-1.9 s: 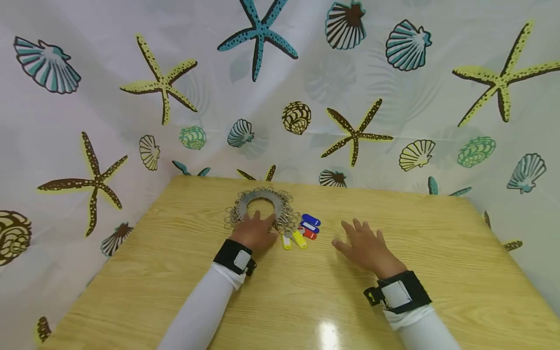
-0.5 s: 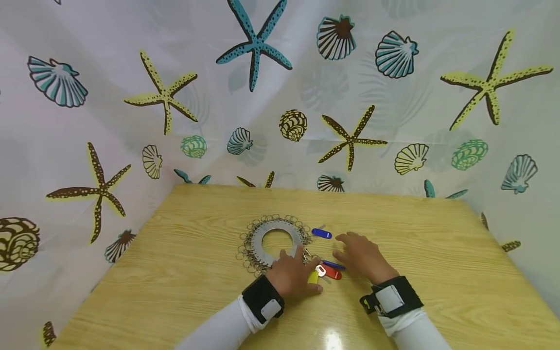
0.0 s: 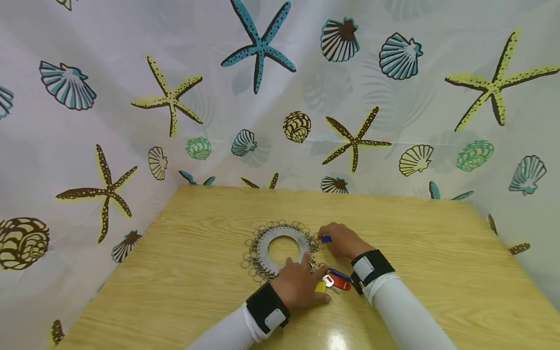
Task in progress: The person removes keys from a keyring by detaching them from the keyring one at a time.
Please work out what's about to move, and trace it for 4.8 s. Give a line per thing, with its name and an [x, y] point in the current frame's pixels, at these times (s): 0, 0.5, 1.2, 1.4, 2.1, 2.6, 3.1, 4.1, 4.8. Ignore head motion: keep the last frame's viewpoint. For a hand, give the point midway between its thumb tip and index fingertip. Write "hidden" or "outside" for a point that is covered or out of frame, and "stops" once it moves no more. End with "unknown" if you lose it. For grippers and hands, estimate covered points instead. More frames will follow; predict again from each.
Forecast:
key with blue tag: [326, 239] [327, 242] [328, 245] [327, 246] [327, 255] stops
left hand: [328, 277] [329, 276] [320, 240] stops

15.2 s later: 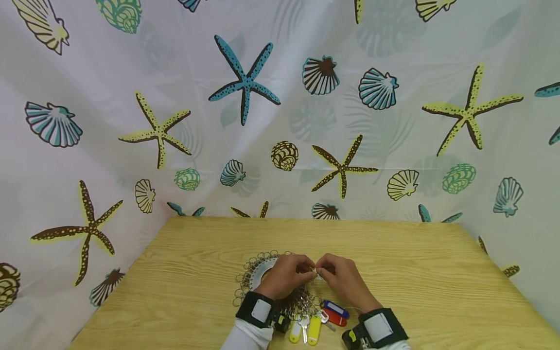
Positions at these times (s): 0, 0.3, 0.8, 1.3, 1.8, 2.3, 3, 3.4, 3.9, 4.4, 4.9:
key with blue tag: [318, 275] [318, 275] [317, 276] [318, 277] [319, 278] [320, 278] [321, 278] [329, 278] [371, 281] [423, 279] [430, 278]

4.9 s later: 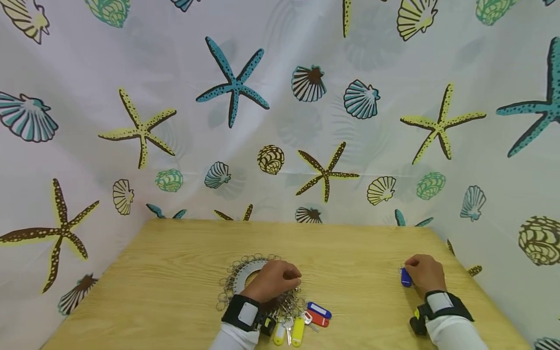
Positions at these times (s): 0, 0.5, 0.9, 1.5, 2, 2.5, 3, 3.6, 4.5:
key with blue labelled tag: [319, 310] [319, 310] [312, 305] [318, 296] [323, 289] [319, 279] [317, 289] [315, 299] [314, 295]
right hand: [403, 262] [358, 265] [312, 301] [314, 297] [316, 288] [310, 276] [307, 283] [311, 276] [307, 276]

